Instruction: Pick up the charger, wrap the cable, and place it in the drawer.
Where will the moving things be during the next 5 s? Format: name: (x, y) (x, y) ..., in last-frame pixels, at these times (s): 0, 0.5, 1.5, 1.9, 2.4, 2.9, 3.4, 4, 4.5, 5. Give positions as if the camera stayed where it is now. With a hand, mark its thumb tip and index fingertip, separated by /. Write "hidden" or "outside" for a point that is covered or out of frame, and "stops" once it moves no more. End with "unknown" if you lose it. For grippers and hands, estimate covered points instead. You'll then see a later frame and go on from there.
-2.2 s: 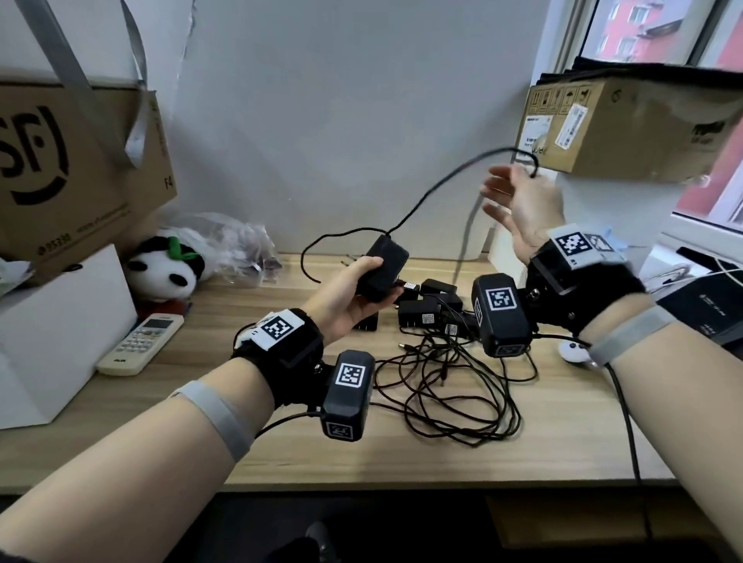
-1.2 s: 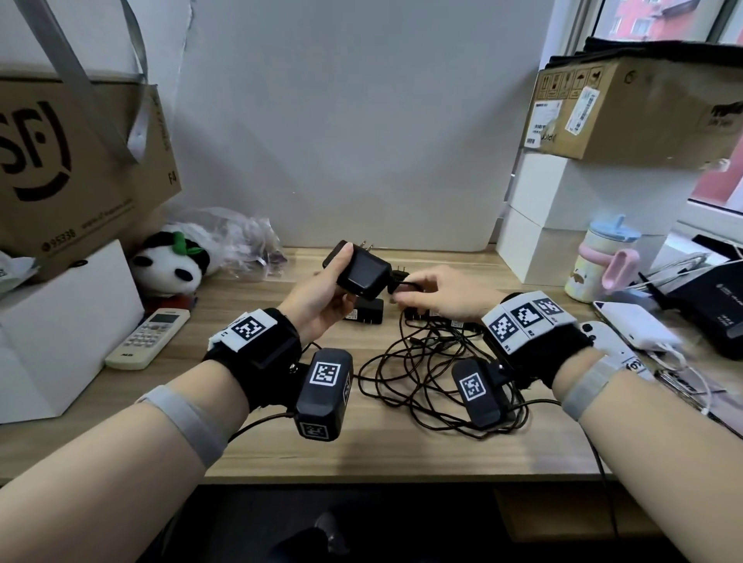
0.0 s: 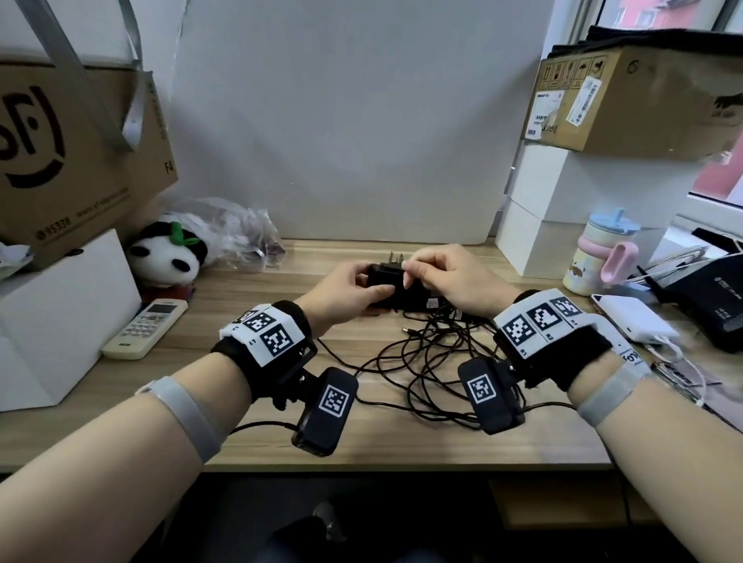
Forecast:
black charger with cable: (391, 284) (416, 292) (309, 206) (368, 219) (367, 258) (408, 344) (397, 265) (362, 309) (402, 295) (362, 303)
left hand: (391, 288)/(395, 277) (401, 297)/(410, 277) (296, 210)/(303, 217) (350, 223)/(351, 213) (365, 260)/(356, 253) (394, 341)/(404, 326) (384, 266)/(394, 258) (363, 308)/(349, 295) (385, 297)/(396, 280) (356, 300)/(350, 287)
right hand: (402, 263)/(405, 287) (413, 250)/(415, 275) (474, 272)/(469, 291) (492, 277)/(471, 267) (393, 303)/(379, 325) (413, 277)/(422, 297) (397, 300)/(404, 330) (387, 280)/(394, 308) (409, 295)/(403, 303) (389, 287)/(394, 318)

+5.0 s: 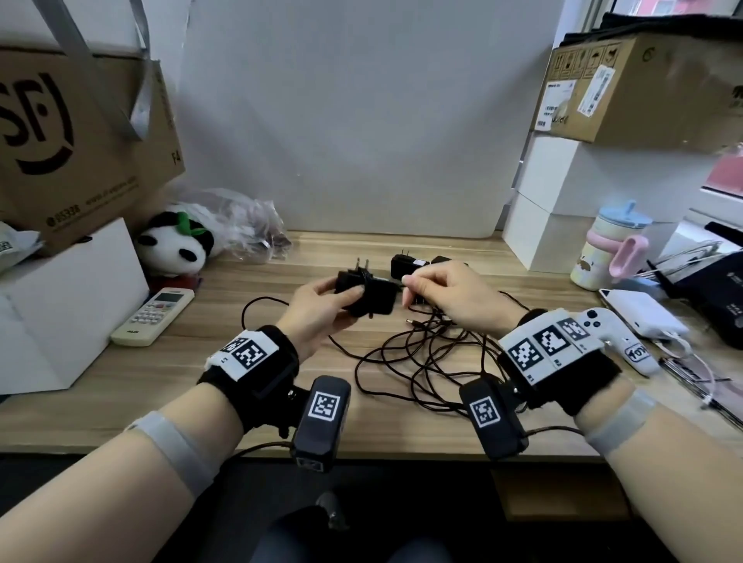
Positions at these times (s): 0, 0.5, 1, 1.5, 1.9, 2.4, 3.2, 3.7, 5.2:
black charger with cable: (366, 293) (428, 299) (365, 290) (400, 314) (403, 307) (387, 322) (392, 329) (392, 335) (384, 341)
left hand: (360, 289)/(355, 277) (407, 298)/(421, 280) (358, 285)/(351, 274) (393, 331)/(394, 304) (400, 319)/(400, 293) (381, 313)/(369, 314) (383, 325)/(374, 314) (385, 323)/(379, 324) (377, 314)/(400, 327)
right hand: (393, 276)/(398, 307) (416, 283)/(427, 303) (402, 297)/(392, 317) (407, 269)/(403, 276) (414, 268)/(404, 284) (419, 289)/(414, 286) (410, 318)/(415, 323) (408, 330)/(414, 333) (389, 325)/(394, 331)

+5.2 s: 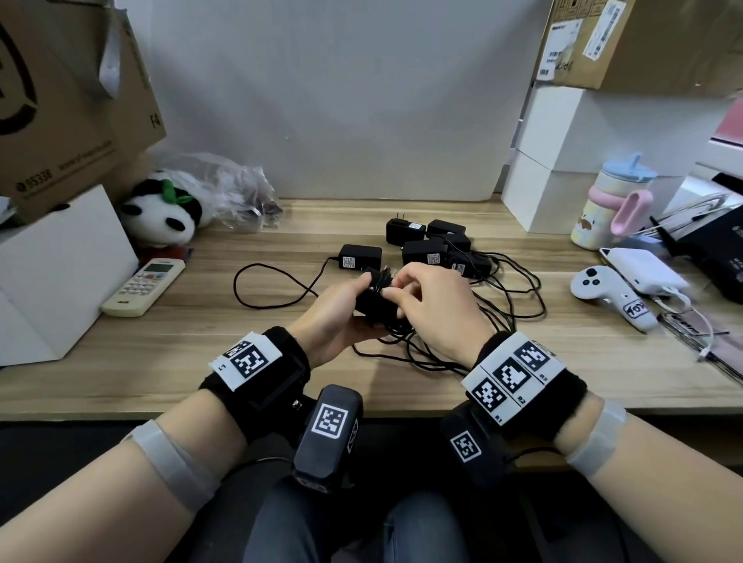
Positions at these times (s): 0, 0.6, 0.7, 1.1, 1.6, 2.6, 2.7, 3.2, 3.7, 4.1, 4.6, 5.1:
black charger with cable: (377, 302) (378, 304) (377, 301) (373, 303) (373, 305) (386, 322) (392, 325) (398, 313) (409, 299) (437, 293) (592, 405) (687, 554)
left hand: (370, 275)/(394, 288) (374, 280)/(395, 295) (376, 279)/(398, 293) (370, 279)/(389, 288) (371, 282)/(384, 299) (395, 313)/(402, 310) (399, 319)/(400, 309) (391, 309)/(391, 300) (396, 292)/(395, 289) (422, 286)/(429, 285) (575, 382)/(580, 395) (590, 516)/(603, 546)
right hand: (382, 285)/(387, 291) (385, 304)/(389, 299) (384, 300)/(396, 299) (381, 292)/(380, 293) (381, 297)/(364, 273) (388, 302)/(384, 305) (383, 303)/(393, 309) (421, 247)/(413, 259) (452, 237)/(450, 240) (459, 285)/(440, 282) (597, 411)/(574, 404) (687, 556)/(674, 562)

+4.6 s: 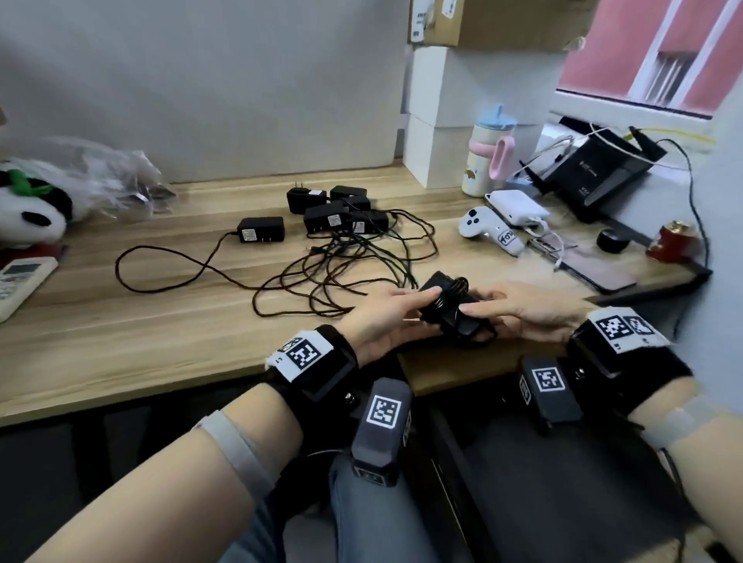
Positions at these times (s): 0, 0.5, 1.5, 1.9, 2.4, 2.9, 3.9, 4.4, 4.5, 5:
black charger with cable: (455, 308) (547, 413) (506, 404) (505, 404) hidden hidden hidden hidden hidden hidden
black charger with cable: (261, 229) (261, 229) (261, 229) (261, 229) (261, 229) (261, 229) (235, 198) (164, 113) (165, 131) (190, 119)
left hand: (438, 291)/(442, 301) (478, 406)/(486, 424) (453, 419)/(441, 424) (442, 407)/(447, 421) (452, 266)/(457, 280) (221, 226)/(233, 222) (237, 217)/(231, 208) (189, 134)/(181, 129) (184, 148)/(189, 154) (226, 135)/(238, 138)
right hand: (457, 311)/(444, 312) (546, 413)/(541, 423) (500, 396)/(518, 393) (528, 401)/(527, 404) (479, 289)/(469, 307) (344, 226)/(342, 230) (261, 237)/(263, 244) (225, 255)/(226, 270) (229, 196)/(224, 216) (247, 14)/(215, 43)

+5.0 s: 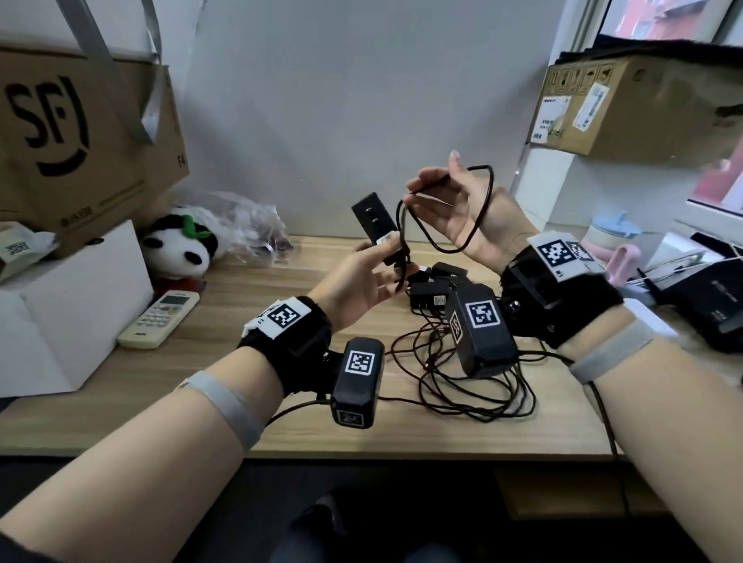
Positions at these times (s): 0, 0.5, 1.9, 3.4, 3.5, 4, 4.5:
black charger with cable: (378, 226) (347, 181) (383, 228) (378, 236) (378, 231) (385, 228) (397, 259)
left hand: (399, 239)/(401, 239) (368, 189)/(370, 197) (402, 224)/(393, 233) (387, 233)/(376, 233) (379, 228)/(374, 231) (380, 219)/(385, 228) (400, 254)/(402, 244)
right hand: (452, 153)/(424, 176) (444, 236)/(425, 245) (402, 280)/(402, 291) (397, 240)/(393, 253) (394, 249)/(390, 261) (398, 254)/(400, 267) (413, 231)/(416, 244)

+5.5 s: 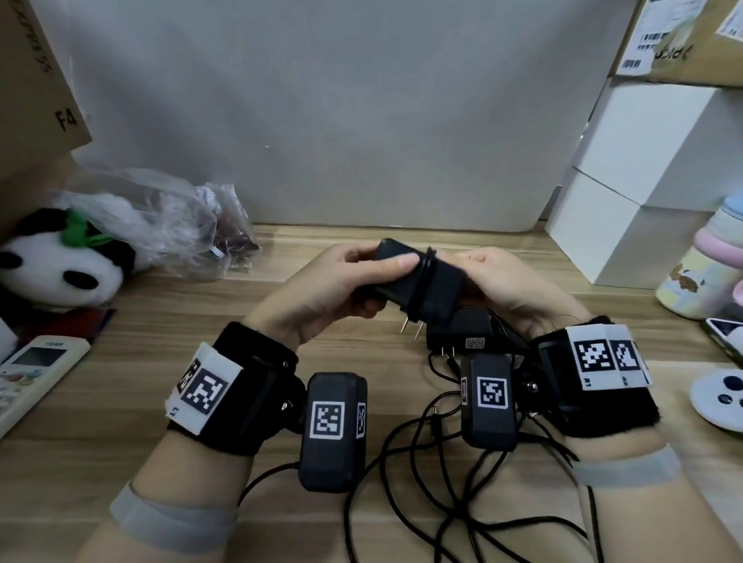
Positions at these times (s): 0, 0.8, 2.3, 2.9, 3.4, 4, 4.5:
black charger with cable: (418, 282) (368, 228) (365, 221) (380, 231) (415, 292) (404, 255) (387, 256)
left hand: (415, 264)/(420, 269) (355, 208)/(364, 216) (352, 204)/(360, 205) (368, 210)/(382, 214) (426, 278)/(408, 277) (399, 250)/(410, 243) (381, 223)/(413, 229)
right hand: (428, 254)/(443, 285) (395, 277)/(400, 311) (418, 258)/(429, 291) (458, 234)/(470, 266) (453, 225)/(455, 257) (418, 220)/(422, 227) (417, 222)/(412, 237)

